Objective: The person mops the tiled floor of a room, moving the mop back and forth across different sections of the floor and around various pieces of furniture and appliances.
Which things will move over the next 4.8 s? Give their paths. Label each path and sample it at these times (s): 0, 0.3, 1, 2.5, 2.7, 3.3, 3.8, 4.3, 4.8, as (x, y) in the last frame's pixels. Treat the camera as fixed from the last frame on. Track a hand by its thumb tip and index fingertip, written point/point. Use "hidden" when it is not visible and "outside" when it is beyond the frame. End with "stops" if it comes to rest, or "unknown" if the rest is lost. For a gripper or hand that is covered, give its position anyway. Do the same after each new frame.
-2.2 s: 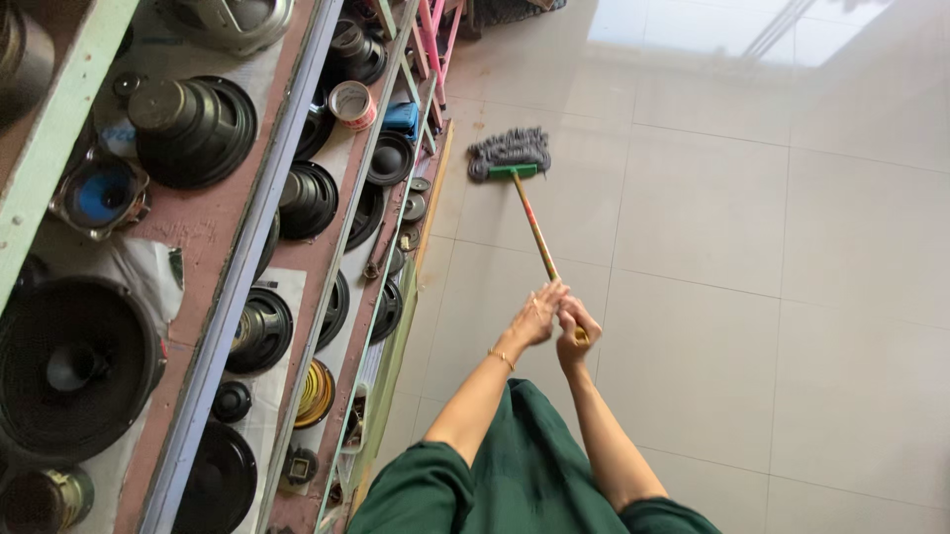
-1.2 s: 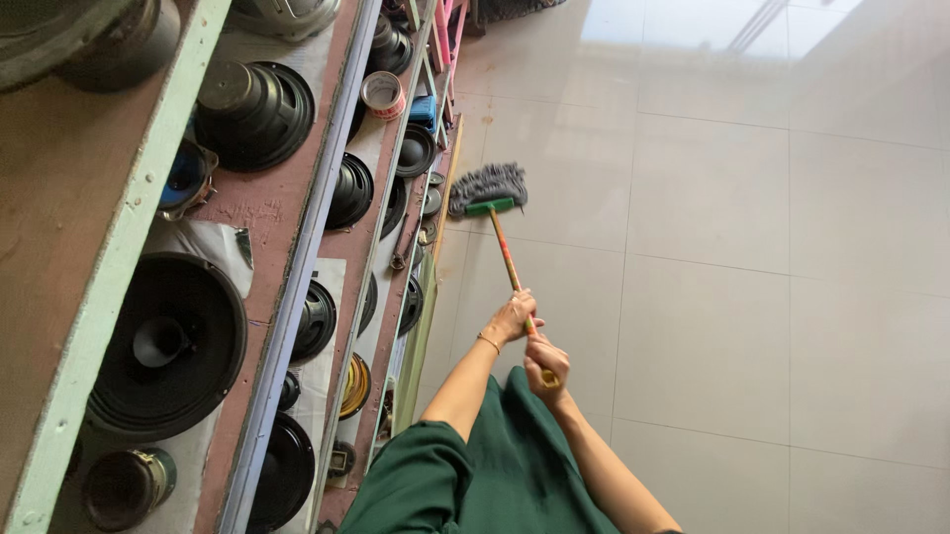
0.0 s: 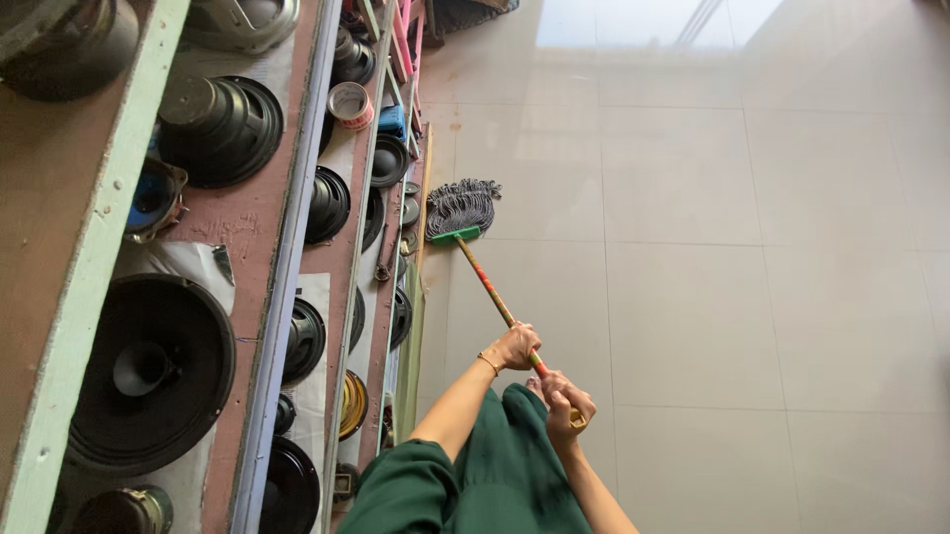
string mop with grey head and yellow-red handle: (482, 274) (483, 269) (475, 291) (550, 232) (559, 178) (574, 126) (571, 259) (526, 193) (504, 118)
left hand: (534, 355)/(527, 353) (533, 346)/(523, 343) (518, 335)/(504, 337) (577, 290)/(563, 289) (572, 237)/(571, 220) (572, 243)/(591, 213) (596, 322)/(592, 322) (553, 242)/(556, 223) (531, 235)/(518, 195)
right hand: (555, 390)/(555, 400) (544, 376)/(545, 387) (510, 345)/(511, 361) (584, 271)/(582, 282) (576, 221)/(573, 232) (592, 232)/(586, 232) (629, 316)/(637, 330) (579, 231)/(595, 243) (536, 192)/(537, 198)

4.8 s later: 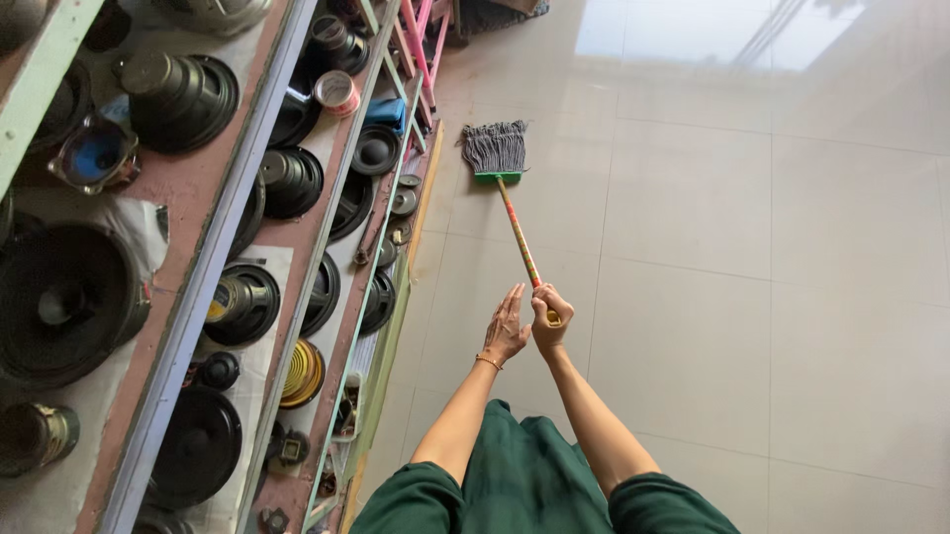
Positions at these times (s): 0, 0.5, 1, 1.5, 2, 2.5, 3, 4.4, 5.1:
string mop with grey head and yellow-red handle: (511, 212) (499, 358) (489, 293) (483, 461) (482, 404) (470, 519) outside outside (452, 283)
left hand: (530, 326)/(521, 283) (559, 407)/(542, 405) (519, 439)/(506, 403) (548, 519)/(527, 504) (522, 452)/(511, 445) (524, 532)/outside outside (505, 519)/(487, 528) (478, 332)/(477, 298)
right hand: (537, 298)/(538, 306) (557, 494)/(570, 505) (534, 381)/(532, 389) outside outside outside outside outside (458, 375)/(456, 382)

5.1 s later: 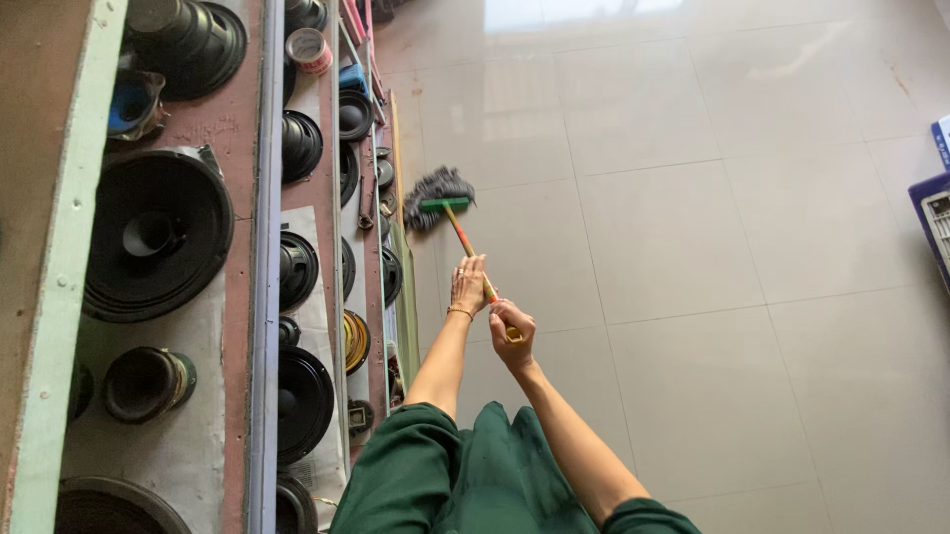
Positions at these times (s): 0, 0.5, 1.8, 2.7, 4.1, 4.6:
string mop with grey head and yellow-red handle: (462, 237) (506, 291) (536, 130) (578, 130) (654, 123) (679, 35)
left hand: (493, 286)/(484, 254) (557, 352)/(537, 343) (547, 220)/(553, 195) (591, 203)/(584, 202) (661, 191)/(646, 189) (668, 131)/(680, 110)
right hand: (498, 314)/(497, 321) (578, 398)/(576, 410) (571, 211)/(569, 217) (612, 170)/(608, 176) (701, 155)/(698, 163) (703, 96)/(698, 102)

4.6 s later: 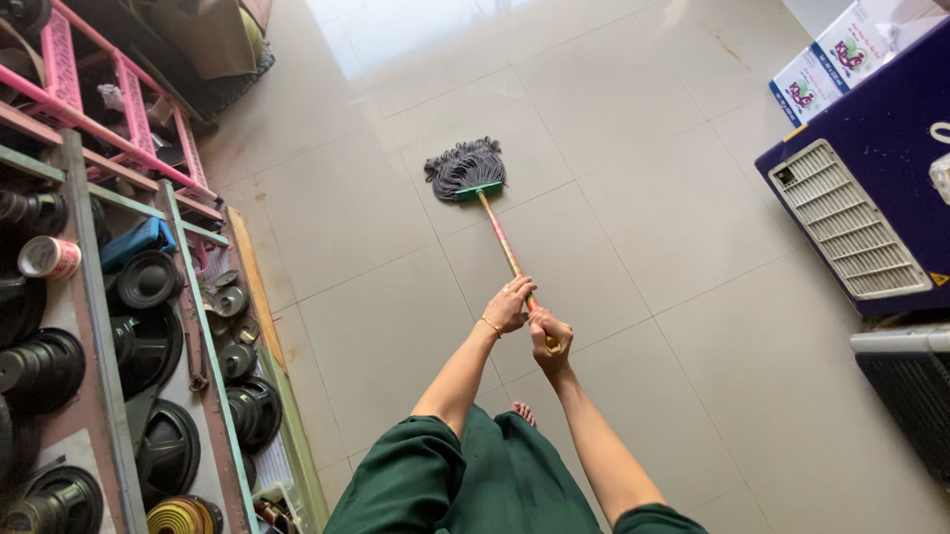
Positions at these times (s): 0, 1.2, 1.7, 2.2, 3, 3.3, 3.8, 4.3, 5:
string mop with grey head and yellow-red handle: (497, 230) (555, 268) (549, 318) (560, 473) (610, 321) (651, 379) (708, 500) (654, 324) (651, 255)
left hand: (529, 313)/(534, 286) (558, 335)/(561, 305) (539, 422)/(538, 389) (595, 525)/(588, 514) (610, 437)/(607, 395) (648, 450)/(647, 406) (733, 528)/(719, 519) (654, 371)/(653, 353) (667, 342)/(679, 315)
right hand: (537, 322)/(535, 329) (577, 354)/(578, 364) (579, 403)/(579, 415) outside (645, 404)/(643, 413) (703, 504)/(695, 502) outside (717, 417)/(721, 430) (737, 368)/(724, 373)

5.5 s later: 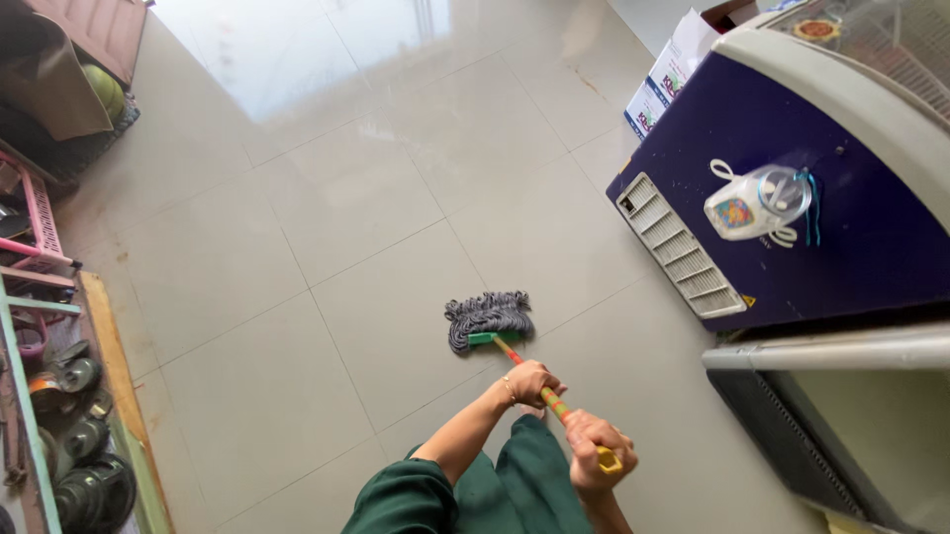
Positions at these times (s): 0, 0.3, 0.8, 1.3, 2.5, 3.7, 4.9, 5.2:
string mop with grey head and yellow-red handle: (514, 356) (496, 267) (477, 171) (570, 302) (610, 191) (644, 205) (772, 387) (826, 493)
left hand: (566, 392)/(546, 394) (539, 308)/(524, 299) (530, 320)/(512, 295) (605, 377)/(605, 339) (626, 315)/(612, 286) (661, 372)/(653, 336) (749, 501)/(749, 461) outside/(792, 521)
right hand: (580, 432)/(583, 445) (553, 331)/(557, 342) (516, 240)/(517, 247) (665, 416)/(662, 428) (642, 266)/(641, 276) (673, 286)/(673, 295) (834, 492)/(830, 503) outside

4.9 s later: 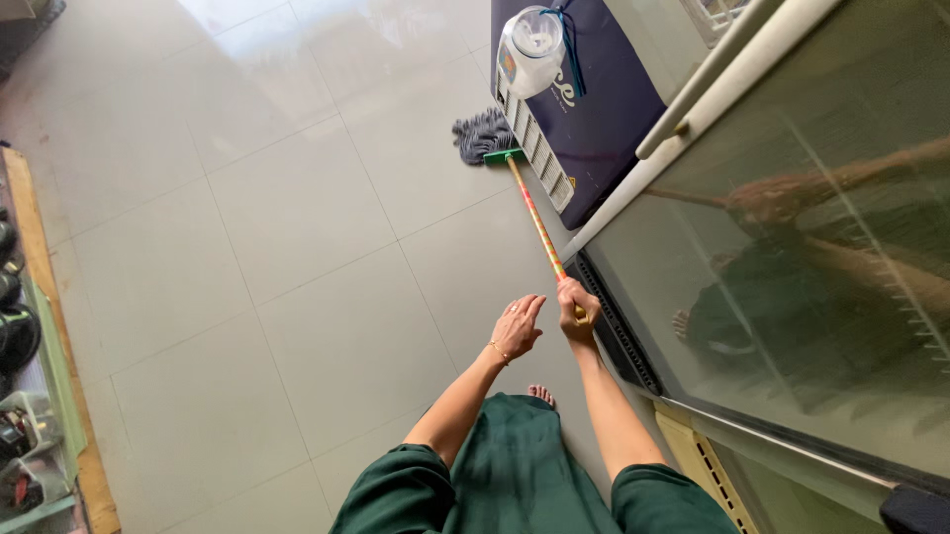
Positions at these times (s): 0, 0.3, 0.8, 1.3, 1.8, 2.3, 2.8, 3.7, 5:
string mop with grey head and yellow-red handle: (525, 194) (540, 278) (553, 310) (547, 341) (560, 461) (542, 392) (647, 519) (608, 363) (466, 405)
left hand: (540, 334)/(542, 297) (570, 382)/(569, 350) (580, 418)/(580, 391) (583, 441)/(576, 408) (609, 496)/(608, 491) (578, 457)/(581, 420) outside/(678, 529) (634, 425)/(636, 386) (529, 395)/(507, 369)
right hand: (568, 293)/(566, 305) (602, 403)/(594, 405) (610, 411)/(617, 418) (605, 448)/(604, 456) outside (617, 484)/(611, 486) outside (694, 449)/(690, 457) (572, 415)/(585, 424)

